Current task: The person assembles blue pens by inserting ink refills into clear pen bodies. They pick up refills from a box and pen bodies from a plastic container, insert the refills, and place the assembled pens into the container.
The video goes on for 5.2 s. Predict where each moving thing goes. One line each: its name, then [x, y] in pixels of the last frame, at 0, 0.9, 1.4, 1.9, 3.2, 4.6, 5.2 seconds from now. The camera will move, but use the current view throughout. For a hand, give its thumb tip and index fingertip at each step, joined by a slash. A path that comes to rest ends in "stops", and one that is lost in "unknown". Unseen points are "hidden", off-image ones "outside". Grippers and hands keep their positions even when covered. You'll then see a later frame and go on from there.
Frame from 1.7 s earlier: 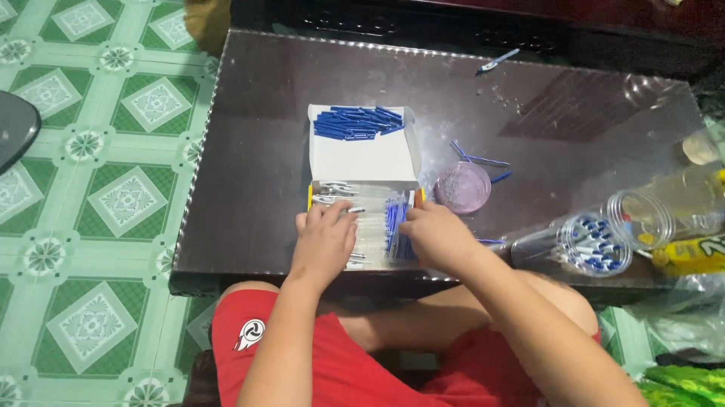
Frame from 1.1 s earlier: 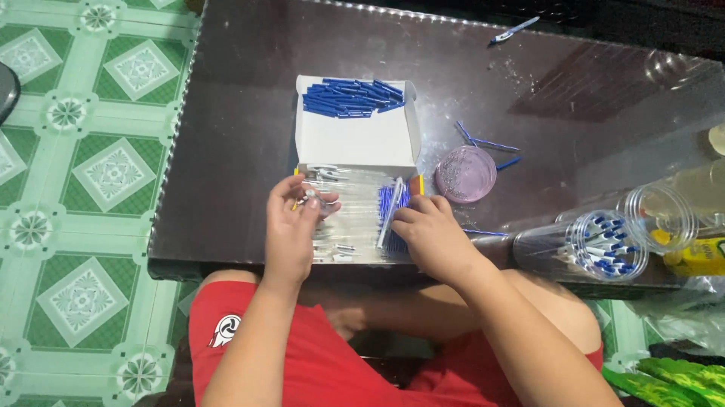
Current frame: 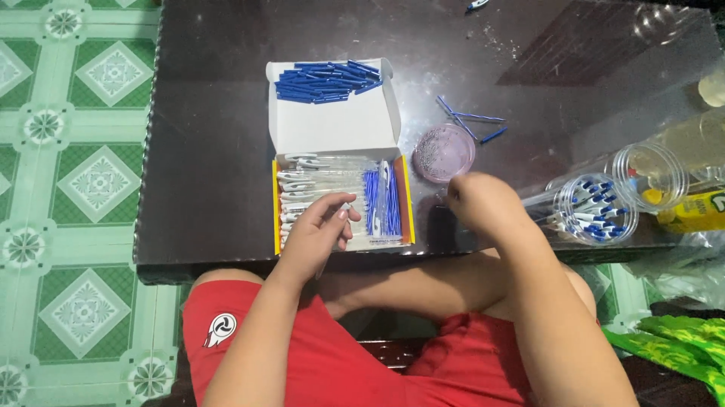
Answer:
thin blue ink refill: [466, 209] [466, 209] [466, 209] hidden [437, 204] [341, 190] [354, 208]
left hand: [339, 213]/[351, 198] [367, 228]/[375, 218] [378, 238]/[385, 229] [378, 247]/[386, 241] [372, 237]/[381, 235] [336, 223]/[348, 216] [338, 222]/[351, 224]
right hand: [451, 196]/[454, 195] [385, 229]/[375, 228] [384, 237]/[393, 229] [437, 223]/[431, 217] [399, 225]/[388, 218] [341, 106]/[316, 93] [331, 113]/[328, 107]

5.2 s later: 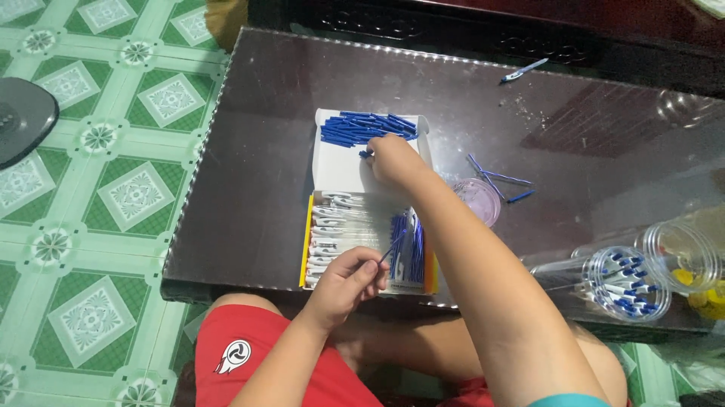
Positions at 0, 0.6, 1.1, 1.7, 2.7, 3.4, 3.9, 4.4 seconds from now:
clear pen body with white clip: hidden hidden hidden hidden [396, 282] [389, 299] [401, 295] [416, 283]
thin blue ink refill: [391, 249] [406, 253] [418, 260] [413, 259] [416, 268] hidden hidden hidden
short blue plastic tube: [367, 154] [448, 232] [475, 230] [478, 248] [449, 247] hidden hidden hidden
left hand: [373, 261]/[385, 264] [384, 262]/[396, 269] [392, 269]/[401, 280] [390, 267]/[399, 277] [404, 280]/[418, 278] [398, 272]/[403, 271] [406, 281]/[405, 278] [406, 295]/[416, 263]
right hand: [374, 158]/[372, 152] [460, 229]/[457, 217] [485, 229]/[480, 209] [468, 253]/[461, 238] [433, 261]/[444, 232] [410, 279]/[405, 271] [411, 283]/[415, 295] [425, 261]/[430, 284]

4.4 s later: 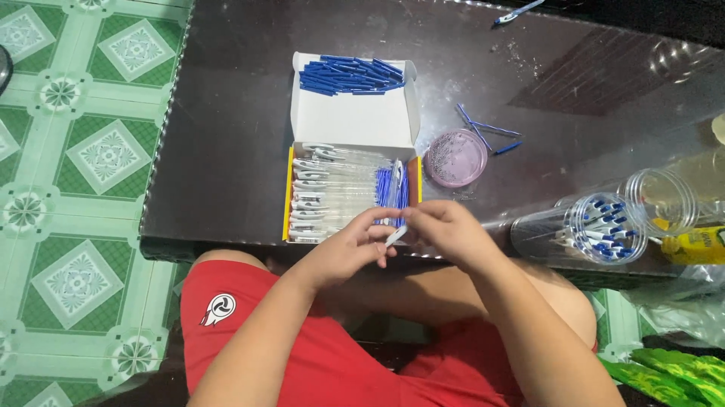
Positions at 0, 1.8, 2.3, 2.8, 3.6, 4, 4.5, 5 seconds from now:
clear pen body with white clip: [395, 235] [647, 223] hidden hidden hidden hidden hidden hidden
clear pen body with white clip: hidden hidden hidden hidden [323, 198] [314, 214] [329, 221] [329, 213]
left hand: [386, 247]/[396, 215] [360, 221]/[372, 228] [309, 191]/[314, 183] [312, 207]/[319, 194] [322, 201]/[318, 187] [309, 189]/[304, 169] [340, 200]/[344, 175] [340, 204]/[349, 183]
right hand: [405, 213]/[409, 235] [697, 231]/[706, 216] [625, 209]/[633, 184] [395, 207]/[386, 205] [400, 217]/[393, 214] [400, 212]/[393, 212] [387, 165]/[385, 160] [451, 172]/[454, 161]

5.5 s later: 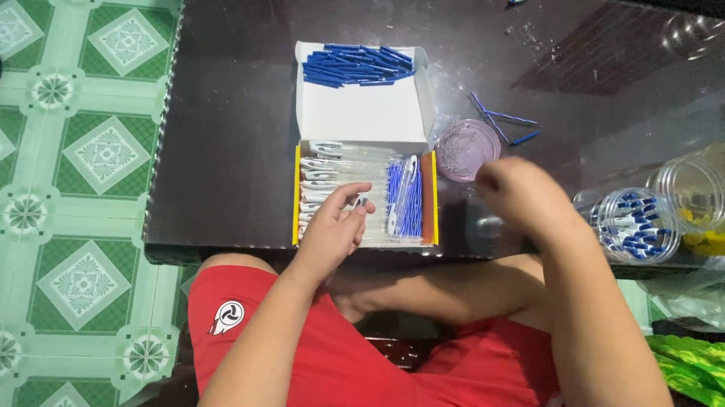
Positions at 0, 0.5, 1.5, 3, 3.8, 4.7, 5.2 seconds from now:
clear pen body with white clip: [355, 210] hidden hidden hidden hidden hidden [351, 247]
thin blue ink refill: hidden hidden hidden [412, 174] [412, 182] [376, 186] [373, 174]
left hand: [359, 209]/[369, 188] [399, 243]/[415, 224] [393, 232]/[405, 231] [390, 226]/[399, 224] [386, 225]/[396, 222] [369, 208]/[380, 206] [363, 202]/[370, 202]
right hand: [482, 190]/[482, 186] [470, 201]/[478, 203] [414, 220]/[406, 214] [403, 213]/[400, 213] [400, 215]/[396, 215] [396, 216]/[391, 208] [392, 95]/[382, 71]

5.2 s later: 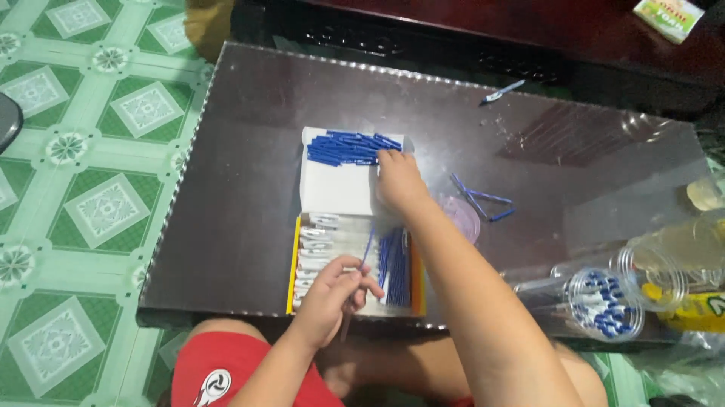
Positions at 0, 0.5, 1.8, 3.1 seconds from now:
thin blue ink refill: [368, 246] [366, 248] [398, 286] hidden
short blue plastic tube: hidden [372, 172] [437, 278] [397, 291]
left hand: [358, 272]/[365, 272] [360, 268]/[369, 277] [380, 293]/[390, 303] [390, 295]/[393, 298]
right hand: [385, 175]/[377, 155] [378, 174]/[378, 177] [434, 276]/[442, 248] [401, 290]/[398, 274]

